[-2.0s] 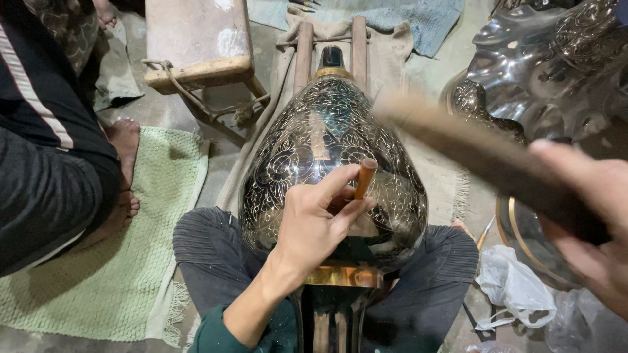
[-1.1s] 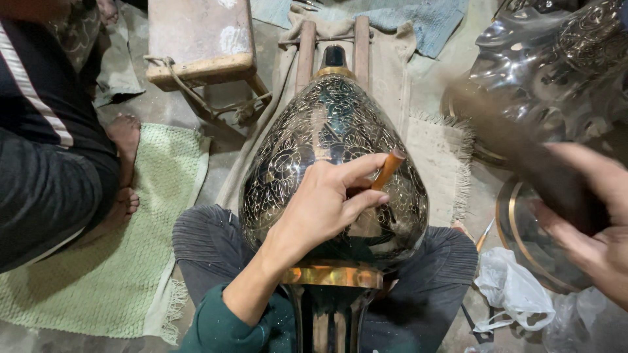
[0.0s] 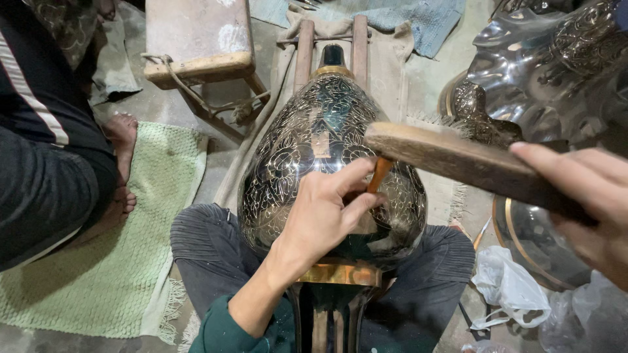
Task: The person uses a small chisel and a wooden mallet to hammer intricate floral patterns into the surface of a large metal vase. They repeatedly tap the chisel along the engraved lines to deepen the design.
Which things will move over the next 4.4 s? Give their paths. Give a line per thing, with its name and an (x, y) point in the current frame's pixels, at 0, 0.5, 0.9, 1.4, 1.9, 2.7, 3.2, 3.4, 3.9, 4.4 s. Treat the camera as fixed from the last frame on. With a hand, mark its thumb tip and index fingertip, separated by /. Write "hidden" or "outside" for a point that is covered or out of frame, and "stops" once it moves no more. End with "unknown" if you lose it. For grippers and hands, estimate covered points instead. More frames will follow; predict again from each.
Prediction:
small orange-handled chisel: (378, 176) (366, 183) (350, 196) (362, 180) (403, 183) (419, 208) (421, 201) (405, 188) (381, 169) (381, 173)
flat wooden mallet stick: (481, 169) (478, 161) (448, 185) (465, 177) (529, 187) (468, 274) (571, 284) (487, 243) (518, 183) (527, 147)
left hand: (375, 195)/(381, 165) (375, 198)/(370, 168) (366, 201)/(354, 186) (378, 194)/(366, 160) (397, 209)/(408, 175) (404, 230)/(433, 209) (407, 222)/(424, 202) (403, 212)/(417, 186) (385, 191)/(387, 149) (377, 194)/(384, 157)
right hand: (547, 217)/(516, 151) (545, 203)/(527, 134) (556, 204)/(510, 154) (533, 218)/(494, 155) (532, 235)/(558, 182) (461, 311)/(488, 286) (515, 274)/(544, 267) (502, 286)/(514, 243) (523, 234)/(533, 184) (548, 205)/(554, 151)

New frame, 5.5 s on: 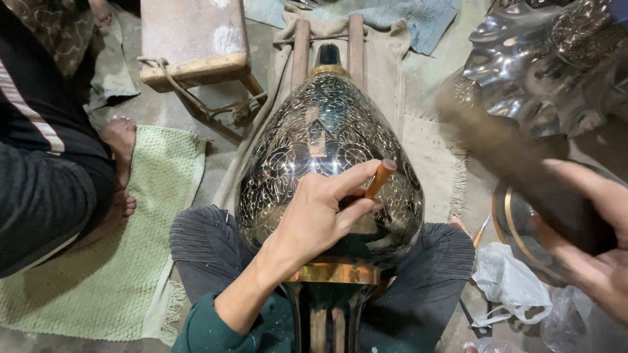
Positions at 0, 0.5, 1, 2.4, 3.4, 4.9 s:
small orange-handled chisel: (378, 182) (389, 187) (407, 208) (415, 236) (362, 187) (376, 184)
flat wooden mallet stick: (525, 172) (543, 200) (557, 269) (469, 284) (472, 188) (481, 181)
left hand: (371, 205)/(384, 164) (382, 213)/(399, 169) (390, 232)/(424, 200) (387, 250)/(432, 236) (364, 202)/(364, 166) (372, 201)/(380, 165)
right hand: (542, 220)/(558, 161) (542, 251)/(573, 203) (498, 296)/(536, 273) (476, 288)/(460, 291) (534, 234)/(518, 167) (540, 238)/(512, 168)

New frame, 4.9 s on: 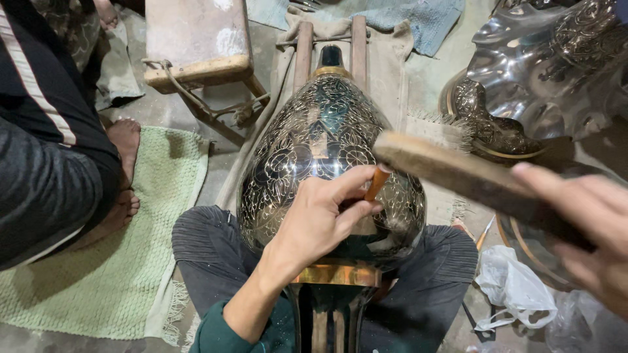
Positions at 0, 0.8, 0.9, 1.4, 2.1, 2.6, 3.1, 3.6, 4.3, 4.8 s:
small orange-handled chisel: (376, 185) (352, 197) (349, 203) (352, 197) (401, 195) (416, 218) (417, 222) (410, 201) (376, 182) (360, 187)
flat wooden mallet stick: (481, 184) (457, 186) (448, 187) (459, 174) (538, 224) (470, 276) (483, 274) (484, 246) (490, 190) (490, 200)
left hand: (371, 202)/(380, 166) (364, 204)/(354, 183) (362, 204)/(347, 197) (367, 203)/(351, 181) (396, 219)/(408, 191) (396, 239)/(421, 221) (396, 239)/(409, 225) (401, 226)/(416, 199) (372, 199)/(381, 158) (366, 207)/(365, 167)
right hand: (540, 242)/(512, 172) (556, 214)/(515, 159) (552, 222)/(516, 159) (543, 225)/(516, 151) (534, 274)/(560, 231) (465, 309)/(493, 282) (478, 310)/(506, 287) (492, 297)/(507, 246) (542, 233)/(529, 162) (561, 255)/(536, 184)

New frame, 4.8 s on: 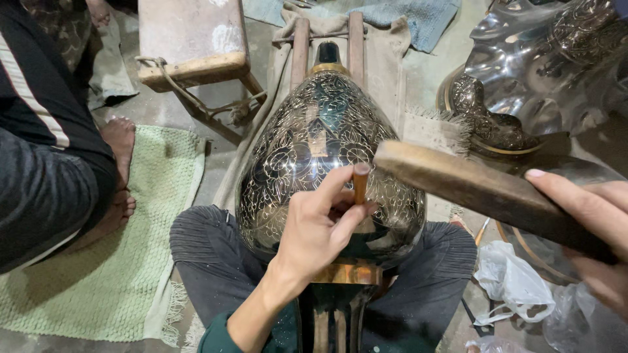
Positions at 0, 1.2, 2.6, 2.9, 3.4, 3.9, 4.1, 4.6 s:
small orange-handled chisel: (360, 186) (385, 195) (393, 212) (393, 218) (390, 223) (389, 220) (363, 184) (391, 191)
flat wooden mallet stick: (491, 196) (532, 192) (538, 225) (486, 243) (503, 252) (479, 256) (490, 240) (523, 230)
left hand: (367, 206)/(364, 166) (377, 215)/(391, 176) (387, 232)/(404, 201) (386, 236)/(404, 211) (379, 241)/(406, 215) (382, 242)/(394, 221) (368, 202)/(375, 164) (382, 217)/(401, 173)
right hand: (564, 249)/(537, 179) (552, 240)/(573, 187) (528, 273)/(570, 221) (533, 292)/(528, 234) (533, 294)/(550, 244) (524, 310)/(520, 255) (514, 290)/(525, 240) (522, 270)/(541, 225)

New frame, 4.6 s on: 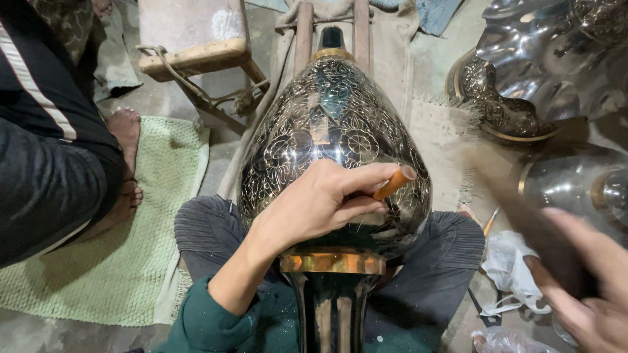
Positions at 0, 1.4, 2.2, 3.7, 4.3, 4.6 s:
small orange-handled chisel: (391, 185) (369, 195) (365, 210) (368, 217) (209, 160) (233, 164)
flat wooden mallet stick: (530, 226) (535, 170) (482, 222) (490, 230) (421, 282) (419, 292)
left hand: (382, 212)/(402, 167) (366, 211)/(379, 181) (374, 223)/(367, 210) (367, 232)/(370, 217) (219, 167)/(223, 165) (238, 173)/(245, 172)
right hand: (527, 266)/(549, 220) (550, 230)/(560, 170) (539, 251)/(534, 190) (542, 269)/(516, 228) (412, 299)/(441, 273) (452, 208)/(432, 199)

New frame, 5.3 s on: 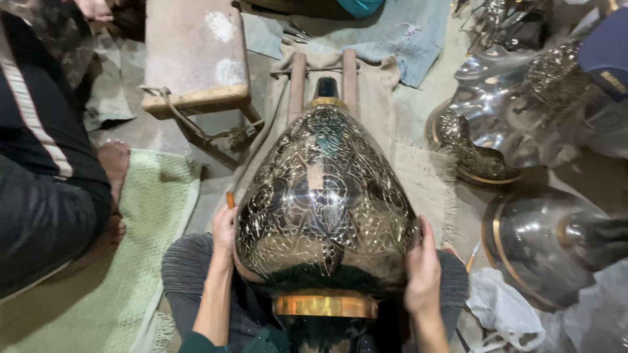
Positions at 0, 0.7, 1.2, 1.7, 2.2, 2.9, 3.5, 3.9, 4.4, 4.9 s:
small orange-handled chisel: (231, 202) (207, 236) (326, 230) (334, 223) (333, 227) (339, 222) (352, 228) (369, 236) (386, 266) (398, 277)
flat wooden mallet stick: (407, 333) (414, 322) (472, 283) (440, 242) (426, 170) (431, 173) (497, 171) (495, 226) (509, 313) (449, 318)
left hand: (234, 206)/(242, 206) (224, 242)/(224, 235) (339, 246)/(329, 215) (347, 238)/(336, 206) (349, 240)/(336, 216) (346, 241)/(345, 213) (351, 247)/(355, 214) (363, 258)/(379, 226) (365, 282)/(393, 262) (373, 288)/(402, 276)
right hand: (419, 243)/(424, 213) (414, 310)/(441, 291) (459, 334)/(462, 307) (470, 290)/(479, 247) (502, 226)/(481, 171) (508, 231)/(481, 178) (508, 265)/(507, 227) (510, 290)/(518, 249) (486, 340)/(509, 329) (447, 352)/(468, 330)

